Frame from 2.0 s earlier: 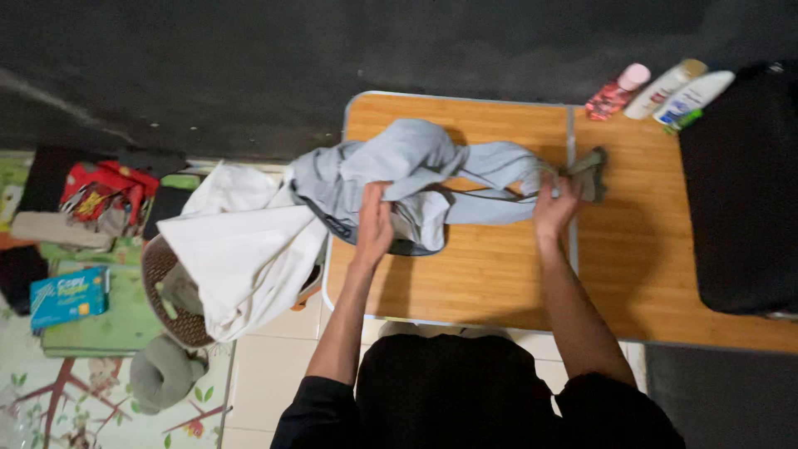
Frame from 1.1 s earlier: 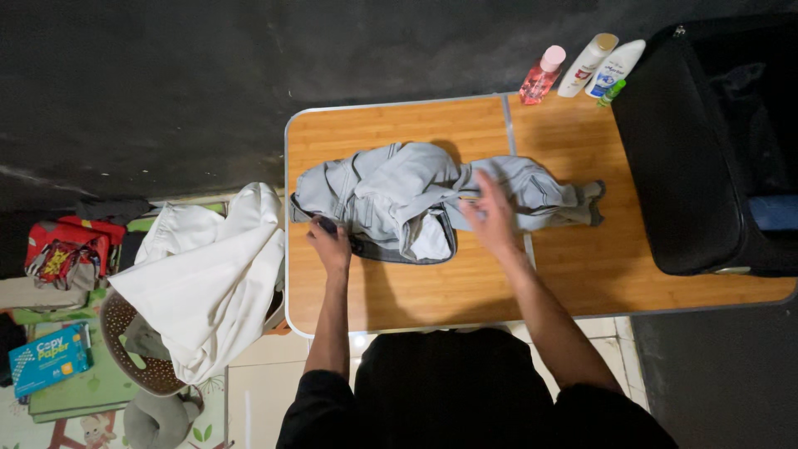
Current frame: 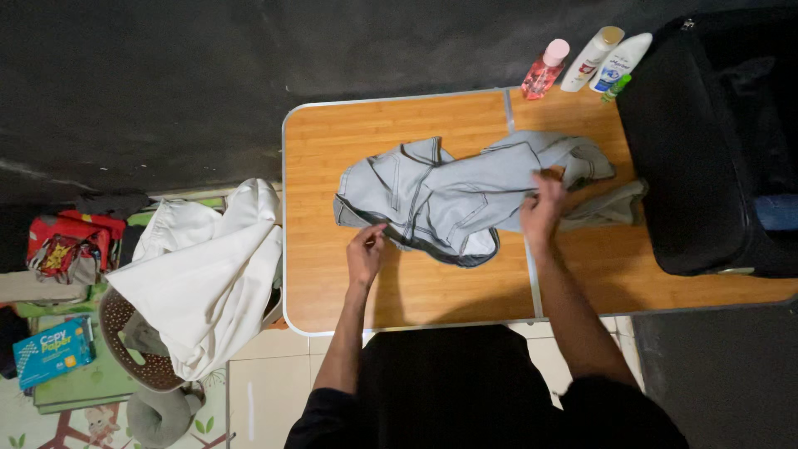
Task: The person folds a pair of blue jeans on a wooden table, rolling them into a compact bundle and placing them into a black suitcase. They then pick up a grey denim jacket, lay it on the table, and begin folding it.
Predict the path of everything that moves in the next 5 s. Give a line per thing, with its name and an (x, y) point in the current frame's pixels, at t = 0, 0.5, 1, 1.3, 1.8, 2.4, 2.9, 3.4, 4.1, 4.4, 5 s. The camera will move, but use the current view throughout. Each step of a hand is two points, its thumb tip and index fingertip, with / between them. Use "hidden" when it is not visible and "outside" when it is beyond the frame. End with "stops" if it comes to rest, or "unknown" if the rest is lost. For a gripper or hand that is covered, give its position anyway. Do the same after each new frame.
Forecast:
grey denim jeans: (455, 193) (466, 190) (471, 182) (471, 183) (469, 186) (472, 181) (479, 181) (476, 181) (487, 186) (490, 188) (465, 186)
left hand: (378, 239)/(382, 223) (394, 221)/(398, 204) (388, 223)/(368, 196) (393, 226)/(388, 200) (385, 199)/(378, 197) (417, 220)/(417, 211) (391, 222)/(404, 201) (409, 211)/(407, 195) (450, 188)/(436, 170) (444, 189)/(447, 172) (360, 177)/(358, 179)
right hand: (531, 196)/(533, 178) (449, 258)/(451, 249) (490, 218)/(489, 212) (511, 189)/(509, 186) (492, 162)/(503, 159) (460, 211)/(461, 208) (507, 188)/(507, 185) (496, 179)/(503, 179) (448, 239)/(452, 241) (463, 237)/(469, 238) (513, 225)/(514, 225)

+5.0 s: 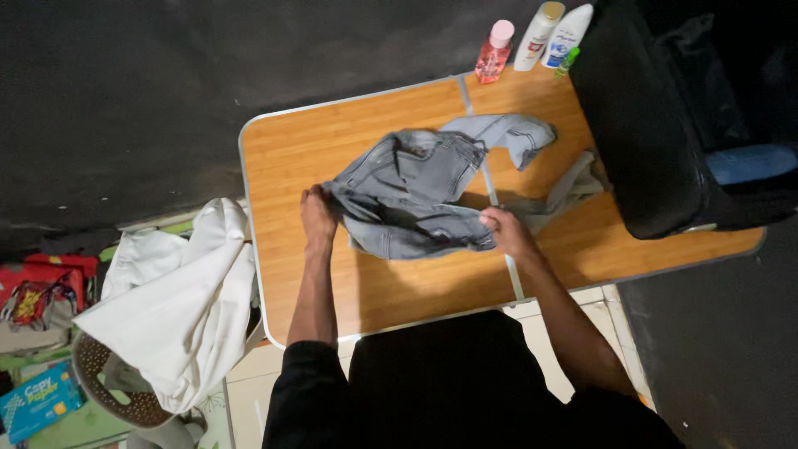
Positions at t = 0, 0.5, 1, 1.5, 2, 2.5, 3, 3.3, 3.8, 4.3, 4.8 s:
grey denim jeans: (430, 187) (419, 202) (423, 201) (429, 204) (422, 200) (430, 192) (433, 189) (428, 189) (428, 186) (427, 187) (423, 190)
left hand: (325, 193)/(324, 195) (331, 234)/(317, 216) (388, 231)/(389, 226) (404, 258)/(400, 246) (385, 250)/(379, 247) (405, 258)/(393, 258) (388, 224)/(394, 215) (378, 216)/(378, 212) (355, 223)/(352, 223) (386, 219)/(381, 215) (385, 224)/(392, 212)
right hand: (482, 220)/(483, 219) (463, 221)/(465, 213) (418, 287)/(422, 268) (421, 255)/(421, 247) (423, 227)/(424, 223) (435, 225)/(438, 220) (417, 224)/(417, 221) (430, 207)/(429, 206) (474, 196)/(474, 196) (429, 233)/(426, 219) (418, 234)/(428, 240)

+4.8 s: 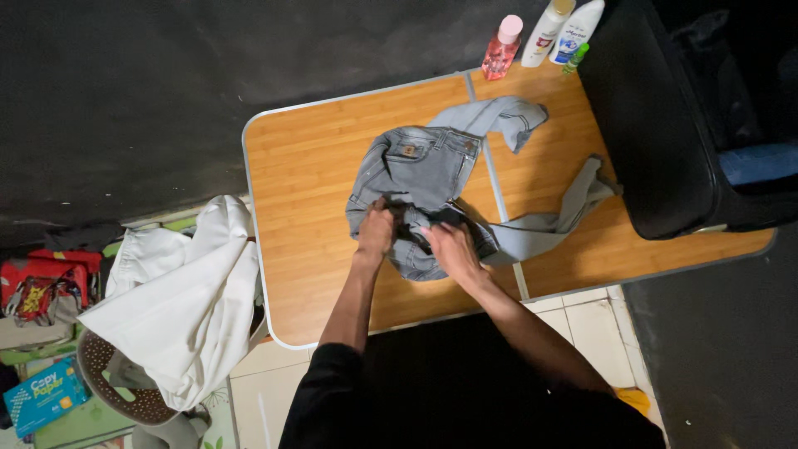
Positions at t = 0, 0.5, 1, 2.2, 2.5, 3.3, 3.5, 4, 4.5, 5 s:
left hand: (391, 221)/(398, 209) (384, 209)/(384, 200) (376, 188)/(371, 186) (400, 216)/(403, 209) (375, 206)/(377, 194) (396, 197)/(389, 202) (389, 194)/(382, 201) (417, 224)/(413, 217) (406, 238)/(409, 232) (375, 226)/(377, 220)
right hand: (423, 232)/(434, 237) (429, 223)/(430, 224) (465, 198)/(470, 194) (431, 226)/(426, 224) (455, 228)/(453, 224) (433, 254)/(424, 247) (433, 270)/(430, 266) (445, 229)/(437, 211) (435, 233)/(436, 225) (475, 205)/(476, 203)

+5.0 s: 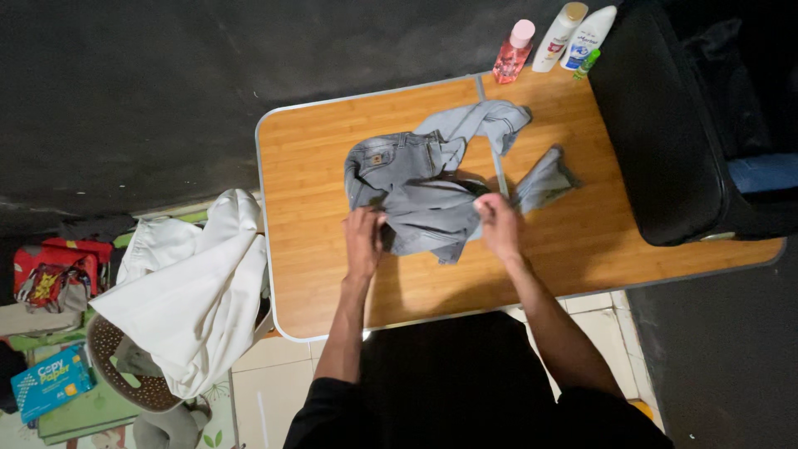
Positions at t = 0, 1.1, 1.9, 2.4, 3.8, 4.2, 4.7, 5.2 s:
left hand: (381, 223)/(382, 217) (428, 224)/(424, 213) (384, 194)/(383, 193) (427, 223)/(424, 212) (439, 223)/(438, 222) (423, 229)/(427, 222) (418, 226)/(421, 218) (401, 195)/(401, 193)
right hand: (481, 205)/(481, 202) (440, 235)/(440, 229) (460, 242)/(458, 240) (444, 230)/(439, 225) (446, 228)/(451, 228) (447, 236)/(454, 237) (455, 234)/(455, 231) (476, 226)/(476, 222)

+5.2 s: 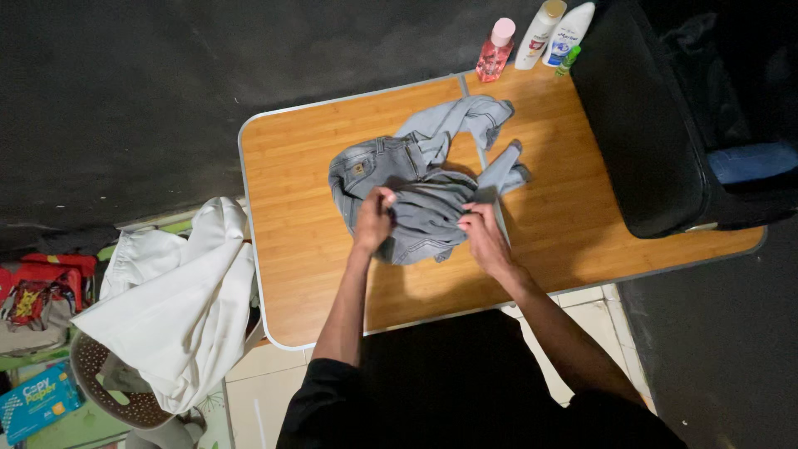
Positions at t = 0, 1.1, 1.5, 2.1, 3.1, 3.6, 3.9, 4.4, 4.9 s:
left hand: (388, 198)/(388, 195) (422, 240)/(428, 230) (420, 230)/(424, 223) (409, 244)/(414, 228) (432, 230)/(429, 223) (417, 234)/(419, 227) (423, 215)/(420, 215) (389, 198)/(391, 202) (396, 210)/(392, 201)
right hand: (464, 225)/(464, 221) (444, 211)/(444, 208) (457, 224)/(458, 224) (439, 226)/(442, 218) (438, 227)/(442, 218) (441, 238)/(443, 227) (434, 239)/(442, 224) (451, 220)/(453, 218) (459, 210)/(464, 205)

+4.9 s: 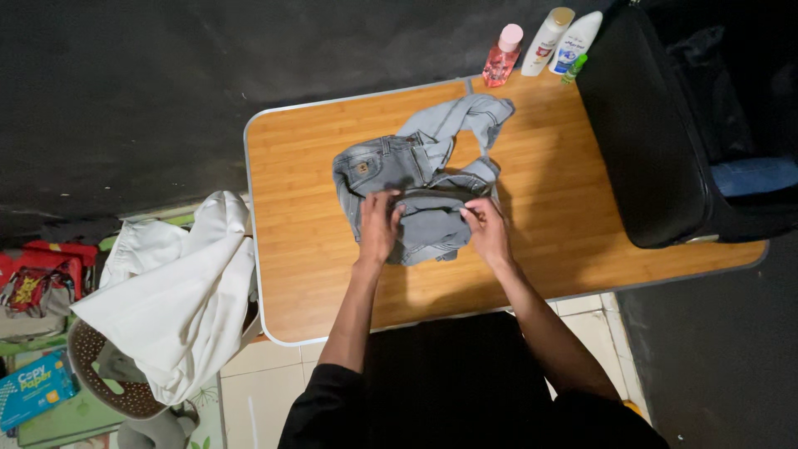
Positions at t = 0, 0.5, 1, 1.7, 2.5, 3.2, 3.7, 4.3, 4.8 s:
left hand: (400, 208)/(396, 199) (413, 235)/(424, 224) (412, 222)/(406, 218) (407, 217)/(404, 212) (411, 236)/(412, 229) (409, 250)/(411, 240) (424, 239)/(421, 230) (418, 223)/(424, 215) (424, 226)/(426, 219)
right hand: (462, 211)/(467, 206) (441, 233)/(440, 221) (445, 228)/(447, 226) (468, 226)/(465, 217) (431, 229)/(437, 220) (463, 207)/(461, 206) (453, 208)/(466, 208) (441, 233)/(443, 225) (449, 217)/(454, 215)

